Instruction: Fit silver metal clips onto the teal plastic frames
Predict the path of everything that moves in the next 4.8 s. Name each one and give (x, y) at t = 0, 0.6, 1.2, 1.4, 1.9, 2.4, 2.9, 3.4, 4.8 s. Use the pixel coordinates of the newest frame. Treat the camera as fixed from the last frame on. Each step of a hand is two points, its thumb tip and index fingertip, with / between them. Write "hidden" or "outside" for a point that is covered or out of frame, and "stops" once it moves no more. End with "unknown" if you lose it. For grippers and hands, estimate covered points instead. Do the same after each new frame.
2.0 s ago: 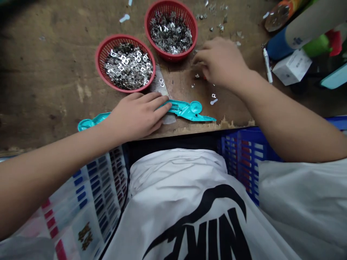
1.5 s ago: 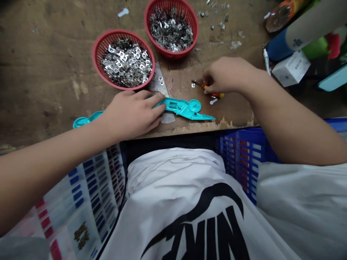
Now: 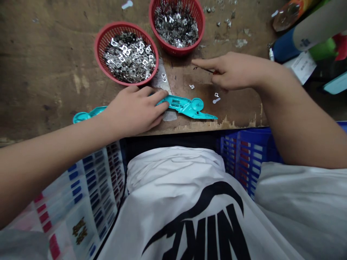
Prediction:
red and yellow screwdriver: (214, 72) (214, 73) (205, 81) (183, 98) (182, 101) (185, 103) (195, 80) (185, 91) (200, 50)
left hand: (161, 117)/(172, 112) (161, 116)/(172, 111) (162, 114)/(171, 112) (163, 111)/(170, 110) (164, 107)/(170, 104) (171, 103)/(172, 102) (166, 106)/(173, 99) (169, 107)/(170, 106) (165, 106)/(174, 99)
right hand: (214, 77)/(192, 63) (211, 79)/(196, 71) (198, 85)/(183, 70) (182, 105)/(172, 103) (181, 106)/(179, 107) (185, 104)/(185, 108) (198, 86)/(182, 71) (181, 95)/(171, 89) (184, 106)/(181, 107)

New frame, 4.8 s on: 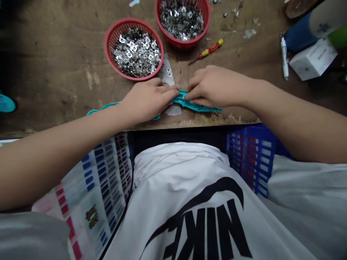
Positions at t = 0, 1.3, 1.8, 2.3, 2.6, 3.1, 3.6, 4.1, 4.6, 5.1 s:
teal plastic frame: (158, 103) (163, 103) (202, 59) (242, 15) (244, 3) (251, 4) stops
teal plastic frame: hidden hidden hidden outside hidden (116, 79) (167, 105) (164, 97) (163, 93) (165, 102)
left hand: (170, 101)/(179, 95) (171, 100)/(167, 103) outside outside unknown
right hand: (189, 100)/(186, 102) (185, 106)/(170, 81) unknown

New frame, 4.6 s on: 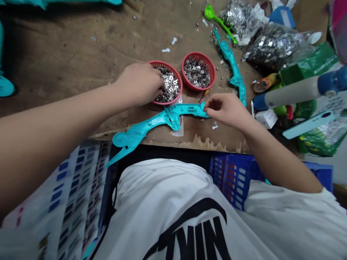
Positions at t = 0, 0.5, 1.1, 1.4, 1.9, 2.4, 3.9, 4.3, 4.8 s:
teal plastic frame: (171, 116) (171, 123) (167, 122) (167, 121) (165, 122) (171, 124) (164, 123) stops
red and yellow screwdriver: (205, 93) (205, 93) (205, 93) (205, 93) (205, 93) (205, 93) hidden (201, 105) (193, 118)
left hand: (160, 90)/(154, 91) (160, 84)/(159, 84) (176, 135)/(175, 137) (174, 134)/(173, 137) (170, 129)/(169, 135) (193, 119)/(187, 119) (175, 126)/(178, 127) (169, 120)/(176, 113) (171, 119)/(174, 114)
right hand: (202, 109)/(201, 108) (192, 118)/(192, 117) (191, 114)/(186, 114) (190, 114)/(184, 114) (188, 119)/(185, 120) (187, 117)/(176, 115) unknown

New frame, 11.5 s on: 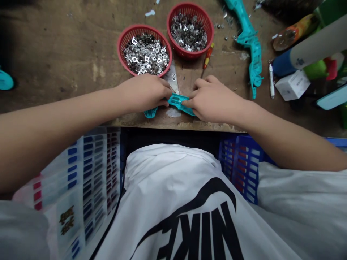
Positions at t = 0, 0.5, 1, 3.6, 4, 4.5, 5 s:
teal plastic frame: (152, 103) (185, 4) (246, 36) (254, 31) stops
right hand: (190, 106)/(189, 110) (220, 59)/(222, 38) (247, 65)/(253, 61) (192, 39)/(184, 36) (189, 44)/(184, 47) (203, 42)/(197, 40) (195, 87)/(189, 92)

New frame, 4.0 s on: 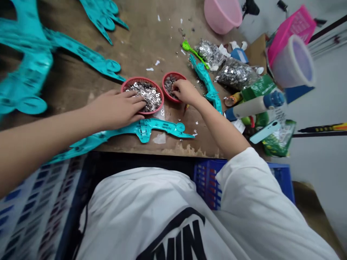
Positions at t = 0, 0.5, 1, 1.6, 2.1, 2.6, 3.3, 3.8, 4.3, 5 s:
left hand: (143, 115)/(149, 109) (142, 109)/(141, 111) (134, 105)/(136, 107) (133, 101)/(136, 99) (132, 101)/(135, 103) (138, 107)/(141, 110) (141, 103)/(140, 103) (143, 104)/(142, 102) (141, 102)/(139, 104) (146, 106)/(146, 105)
right hand: (175, 93)/(171, 93) (185, 97)/(181, 94) (179, 123)/(173, 126) (173, 124)/(170, 126) (171, 124)/(167, 124) (170, 124)/(167, 125) (167, 124)/(164, 125) stops

